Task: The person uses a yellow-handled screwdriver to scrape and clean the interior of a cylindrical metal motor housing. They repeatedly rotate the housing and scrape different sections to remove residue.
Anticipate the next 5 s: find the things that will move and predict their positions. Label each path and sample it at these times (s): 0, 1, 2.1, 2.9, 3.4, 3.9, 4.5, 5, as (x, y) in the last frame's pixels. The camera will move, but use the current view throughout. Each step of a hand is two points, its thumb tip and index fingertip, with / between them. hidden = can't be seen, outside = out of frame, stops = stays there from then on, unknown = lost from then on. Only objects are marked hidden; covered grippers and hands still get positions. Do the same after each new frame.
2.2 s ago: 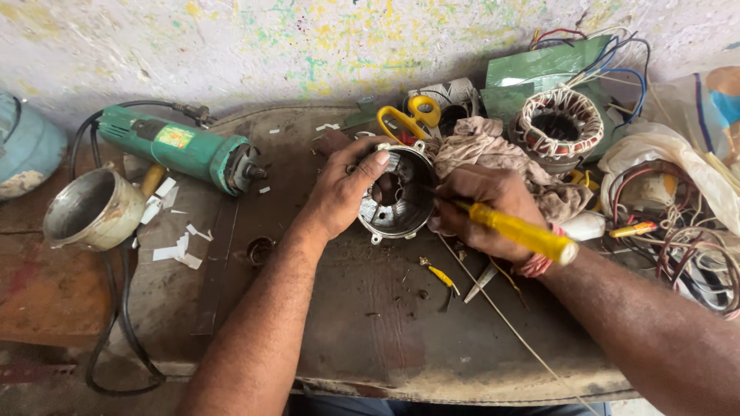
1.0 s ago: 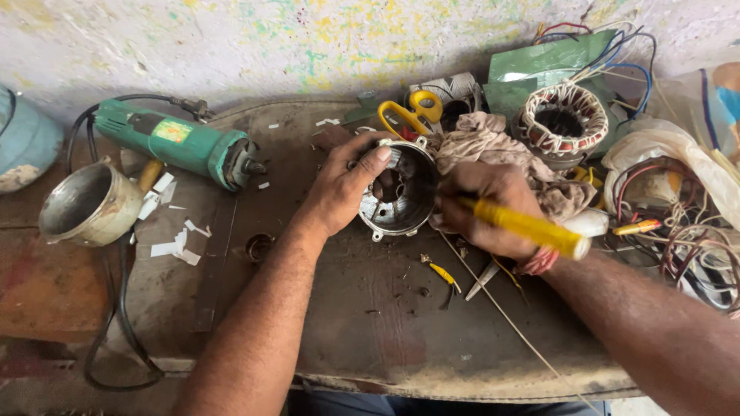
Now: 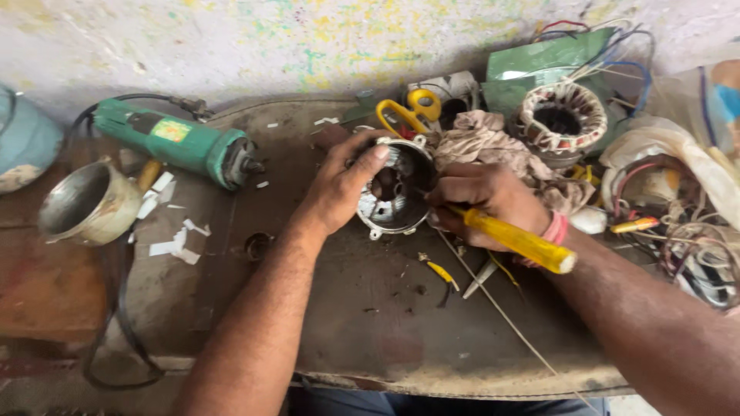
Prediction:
yellow-handled screwdriver: (488, 225) (499, 219) (492, 208) (486, 207) (533, 210) (597, 189) (611, 209) (606, 184)
cylindrical metal motor housing: (393, 186) (398, 187) (394, 187) (391, 189) (403, 195) (400, 176) (391, 143) (392, 155)
left hand: (386, 152)/(398, 145) (387, 153)/(397, 147) (386, 152)/(397, 146) (381, 154)/(393, 149) (375, 194)/(396, 128) (365, 153)/(372, 140) (395, 165)/(378, 115) (365, 167)/(369, 104)
right hand: (444, 220)/(444, 212) (447, 218)/(446, 206) (444, 207)/(449, 196) (436, 208)/(439, 196) (493, 177)/(502, 174) (503, 169)/(511, 164) (515, 174)/(515, 174) (502, 162)/(508, 156)

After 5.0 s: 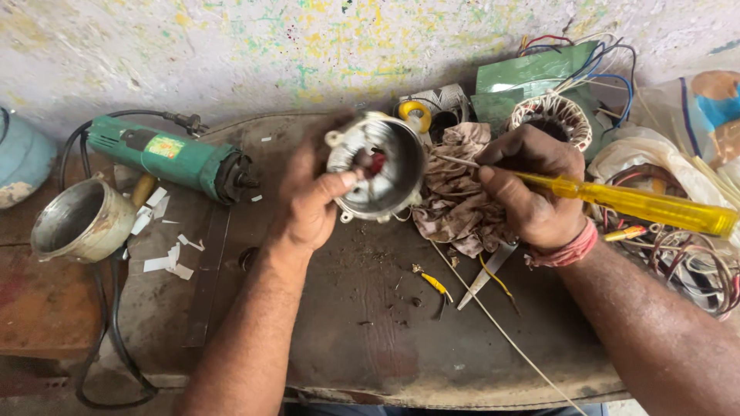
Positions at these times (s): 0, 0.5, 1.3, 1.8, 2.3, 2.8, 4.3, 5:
yellow-handled screwdriver: (587, 192) (508, 204) (498, 209) (496, 202) (497, 207) (497, 211) (517, 221) (518, 221)
cylindrical metal motor housing: (376, 166) (389, 198) (394, 202) (391, 203) (391, 200) (395, 201) (399, 197) (402, 197)
left hand: (349, 179)/(352, 116) (366, 157)/(387, 155) (375, 158)/(387, 165) (374, 162)/(388, 158) (376, 161)/(391, 162) (378, 163)/(390, 162) (406, 222)/(404, 211) (417, 220)/(403, 212)
right hand: (485, 171)/(491, 165) (438, 205)/(445, 198) (430, 206)/(436, 202) (430, 206)/(437, 205) (430, 206)/(442, 206) (430, 213)/(435, 209) (445, 208)/(446, 172) (447, 211)/(448, 174)

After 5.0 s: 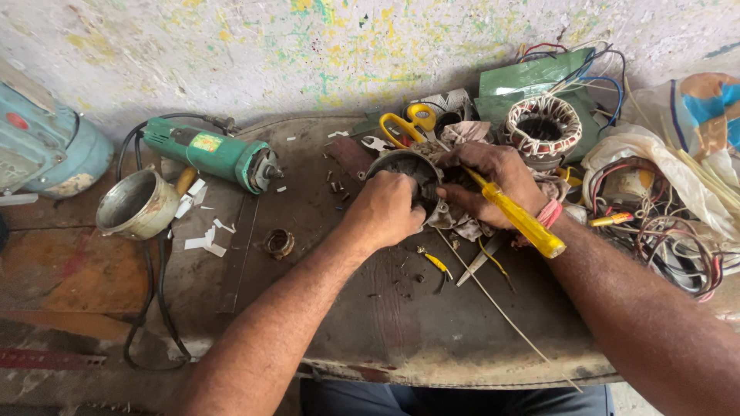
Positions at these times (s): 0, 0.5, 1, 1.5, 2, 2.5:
left hand: (417, 208)/(405, 201) (419, 208)/(407, 200) (414, 195)/(406, 184) (330, 172)/(312, 195) (413, 213)/(404, 199) (412, 213)/(402, 205)

